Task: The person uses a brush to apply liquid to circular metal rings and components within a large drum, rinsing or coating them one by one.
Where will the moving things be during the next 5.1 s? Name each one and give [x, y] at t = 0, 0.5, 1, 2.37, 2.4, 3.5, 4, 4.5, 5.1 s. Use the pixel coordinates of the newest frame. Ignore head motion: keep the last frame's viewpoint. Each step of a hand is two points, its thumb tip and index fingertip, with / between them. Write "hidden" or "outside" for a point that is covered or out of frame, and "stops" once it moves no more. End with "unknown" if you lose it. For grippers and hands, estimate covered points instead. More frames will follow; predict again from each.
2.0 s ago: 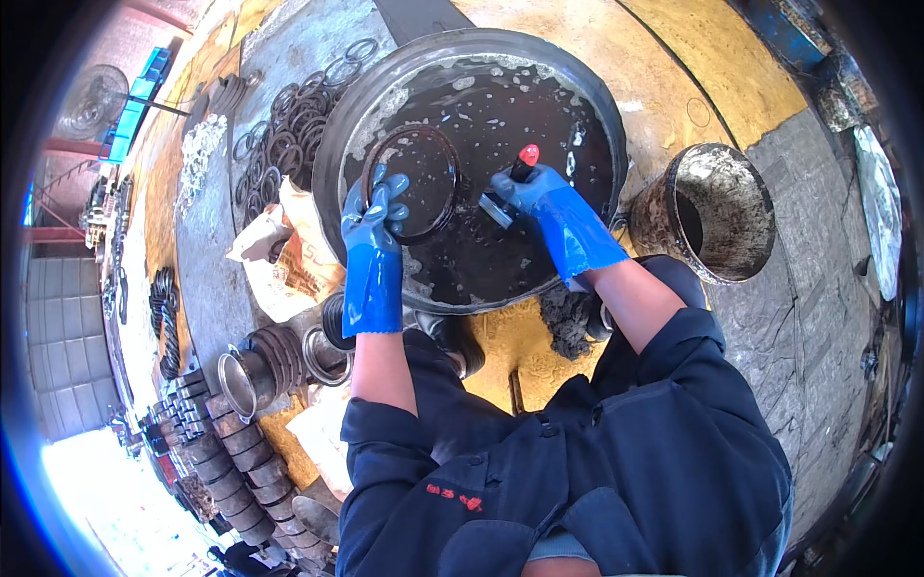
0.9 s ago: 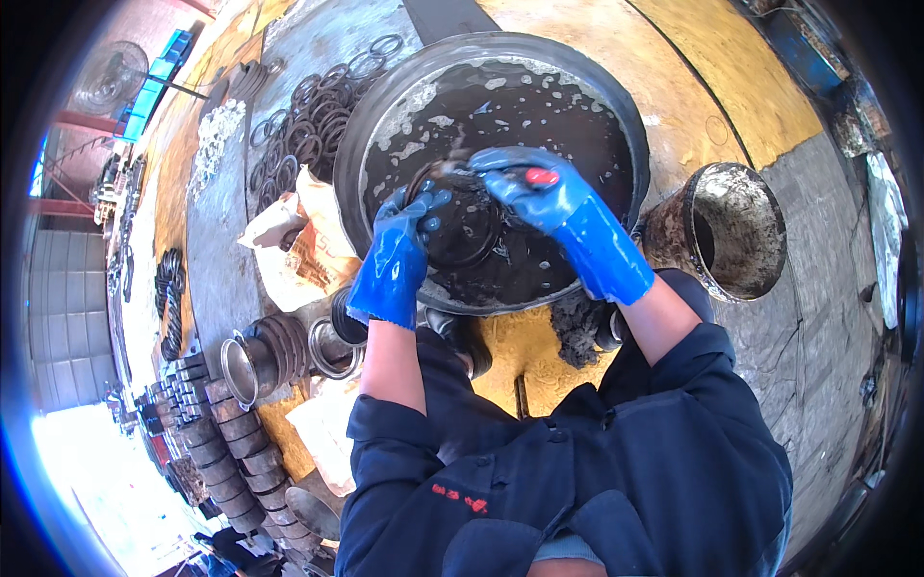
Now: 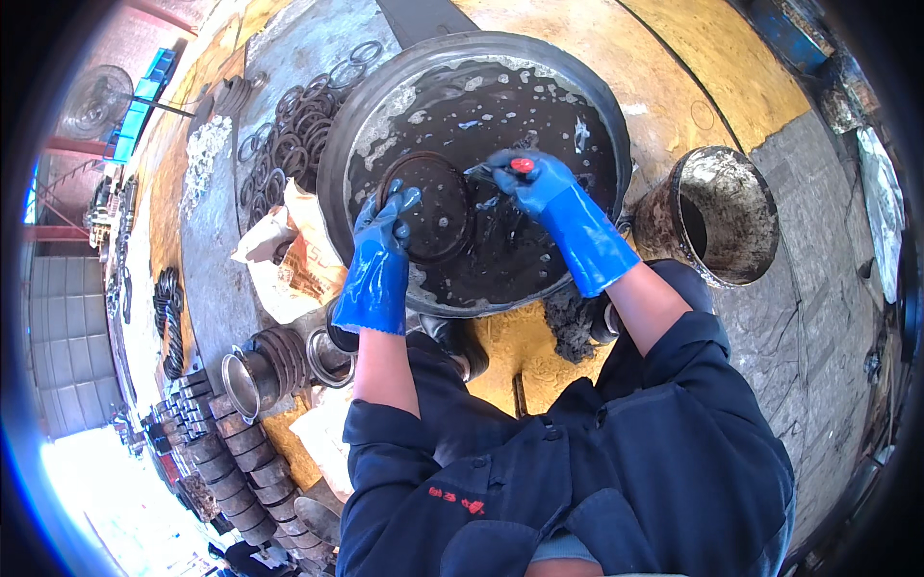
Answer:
brush with red-tipped handle: [502, 170] [500, 185] [497, 186] [482, 199] [476, 206] [508, 164] [512, 195] [488, 182] [545, 140]
dark metal ring: [426, 208] [427, 196] [432, 199] [417, 197] [418, 197] [435, 198] [413, 193] [437, 202] [434, 177]
left hand: [399, 195]/[399, 184] [401, 193]/[400, 176] [414, 195]/[412, 179] [388, 190]/[387, 180] [388, 190]/[387, 180] [404, 196]/[413, 183] [391, 192]/[392, 178] [405, 189]/[420, 180] [474, 218]/[465, 206]
right hand: [493, 176]/[491, 163] [492, 181]/[495, 180] [486, 187]/[486, 182] [478, 194]/[474, 192] [473, 198]/[469, 197] [500, 162]/[497, 156] [498, 192]/[501, 197] [489, 191]/[483, 172] [542, 134]/[540, 127]

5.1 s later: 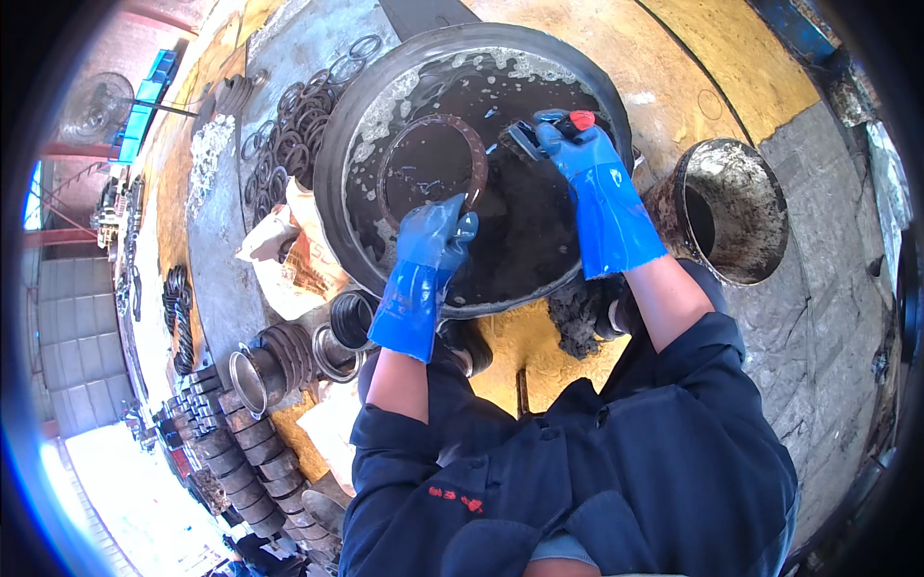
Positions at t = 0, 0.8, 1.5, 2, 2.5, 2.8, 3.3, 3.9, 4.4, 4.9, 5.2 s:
brush with red-tipped handle: [546, 133] [566, 124] [556, 132] [557, 138] [558, 139] [559, 139] [546, 150] [536, 151] [532, 150] stops
dark metal ring: hidden hidden hidden hidden hidden hidden hidden hidden [422, 174] [438, 184] [439, 179]
left hand: [473, 214]/[463, 202] [445, 242]/[445, 235] [442, 202]/[409, 172] [450, 195]/[429, 175] [426, 200]/[414, 186] [413, 166]/[382, 141] [406, 176]/[400, 161] [435, 183]/[427, 162] [433, 170]/[415, 165] [441, 170]/[434, 172] [438, 162]/[441, 169]

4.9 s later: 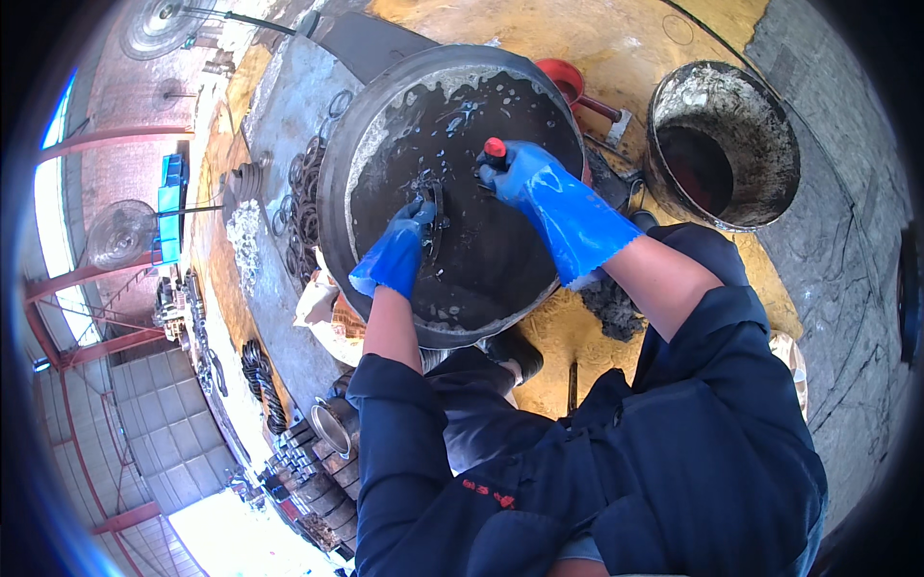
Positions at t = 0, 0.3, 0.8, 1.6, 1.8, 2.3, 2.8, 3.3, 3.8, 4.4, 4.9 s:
brush with red-tipped handle: [491, 164] [488, 172] [490, 170] [494, 171] [506, 168] [440, 203] [454, 187] [523, 163] [480, 198] [477, 221] [503, 212]
dark metal ring: [435, 218] [429, 216] [418, 225] [379, 236] [420, 239] [445, 247] [446, 241] [455, 229] [444, 234] stops
left hand: [430, 206]/[428, 207] [420, 202]/[428, 205] [408, 210]/[404, 208] [343, 248]/[349, 236] [383, 256]/[387, 244] [435, 264]/[434, 245] [428, 255]/[427, 238] [440, 244]/[441, 230] [424, 245]/[431, 230] [424, 241]/[429, 232] [418, 238]/[428, 228]
right hand: [485, 172]/[486, 161] [483, 184]/[489, 169] [486, 178]/[492, 167] [490, 188]/[496, 173] [499, 190]/[513, 177] [422, 207]/[424, 210] [438, 193]/[438, 191] [503, 162]/[514, 164] [474, 207]/[474, 188] [464, 211]/[459, 219] [492, 223]/[498, 206]

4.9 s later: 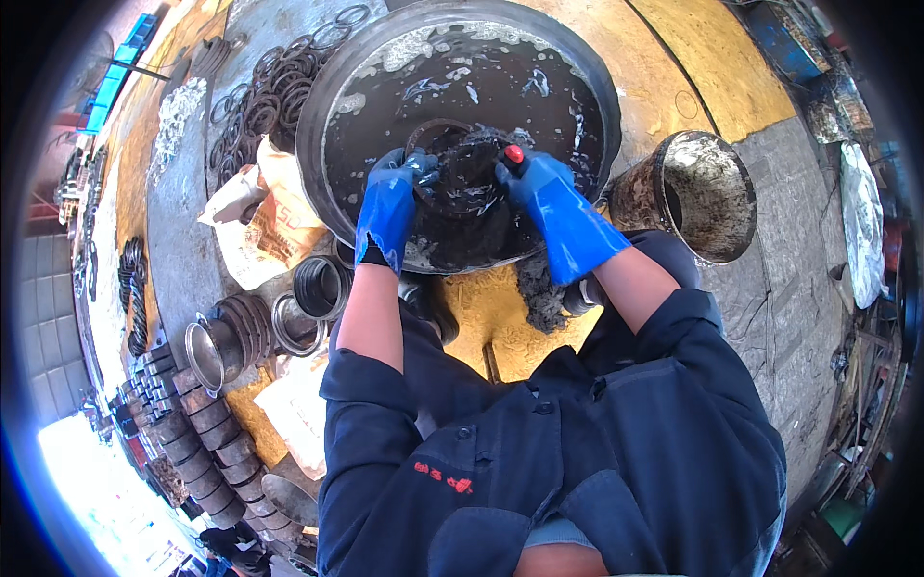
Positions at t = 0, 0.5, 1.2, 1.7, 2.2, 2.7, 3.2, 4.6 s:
brush with red-tipped handle: [508, 167] [466, 133] [493, 105] [529, 124] [501, 151] [521, 150] [508, 144] [516, 131]
dark metal ring: [449, 167] [447, 164] [469, 152] [451, 149] [449, 142] [408, 123] [430, 135] [417, 143]
left hand: [420, 153]/[429, 150] [430, 147]/[440, 143] [456, 162]/[456, 145] [427, 148]/[427, 132] [428, 141]/[423, 124] [372, 135]/[373, 123] [400, 154]/[373, 134] [398, 141]/[393, 130]
right hand: [496, 171]/[503, 161] [456, 141]/[446, 130] [481, 104]/[477, 103] [513, 124]/[519, 122] [480, 156]/[483, 154] [501, 138]/[501, 144] [486, 157]/[491, 144] [497, 130]/[506, 129]

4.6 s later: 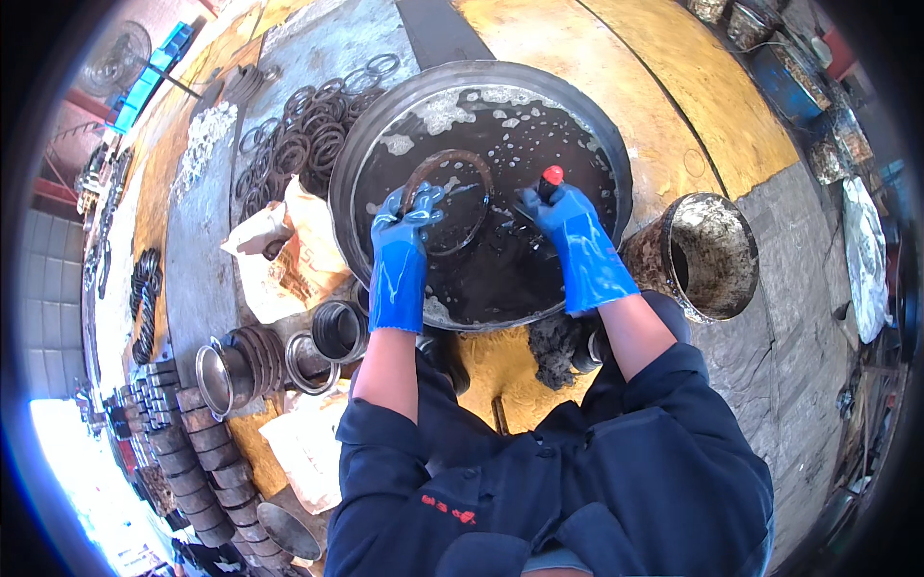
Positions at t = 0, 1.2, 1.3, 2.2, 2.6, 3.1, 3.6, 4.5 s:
brush with red-tipped handle: [537, 195] [583, 165] [611, 167] [525, 226] [528, 212] [583, 192] [538, 192] [528, 186]
dark metal ring: [446, 202] [490, 198] [519, 210] [496, 224] [483, 219] [494, 213] [486, 227] [487, 219]
left hand: [429, 199]/[424, 187] [469, 194]/[471, 185] [497, 218]/[496, 201] [491, 214]/[477, 202] [477, 225]/[466, 212] [479, 209]/[488, 195] [468, 230]/[466, 211] [462, 224]/[465, 206]
right hand: [520, 194]/[528, 192] [555, 176]/[552, 155] [579, 170]/[577, 160] [500, 237]/[493, 230] [517, 233]/[511, 223] [559, 199]/[551, 191] [522, 186]/[519, 185] [508, 186]/[503, 179]

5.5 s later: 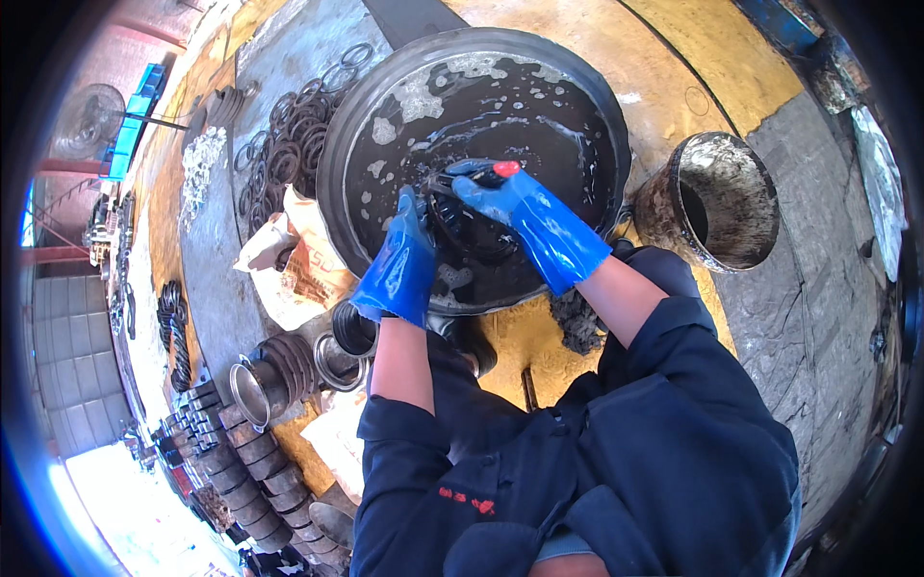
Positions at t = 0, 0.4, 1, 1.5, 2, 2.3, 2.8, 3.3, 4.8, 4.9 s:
brush with red-tipped handle: [476, 177] [464, 264] [486, 197] [528, 167] [478, 162] [511, 166] [514, 184] [507, 163] [519, 175] [505, 201]
dark metal ring: [474, 213] [474, 213] [436, 182] [429, 191] [450, 205] [438, 196] [427, 196] [436, 196] [457, 185] [470, 209]
left hand: [403, 186]/[436, 192] [435, 207]/[442, 206] [407, 196]/[411, 189] [390, 191]/[391, 191] [413, 187]/[415, 186] [407, 188]/[406, 184] [390, 187]/[388, 184] [408, 187]/[410, 181] [430, 194]/[404, 168] [456, 198]/[438, 165]
right hand: [455, 184]/[448, 174] [471, 275]/[451, 258] [469, 209]/[464, 199] [512, 171]/[518, 161] [467, 165]/[457, 144] [492, 171]/[497, 166] [507, 187]/[511, 176] [495, 174]/[493, 160] [505, 187]/[505, 173] [502, 196]/[498, 177]

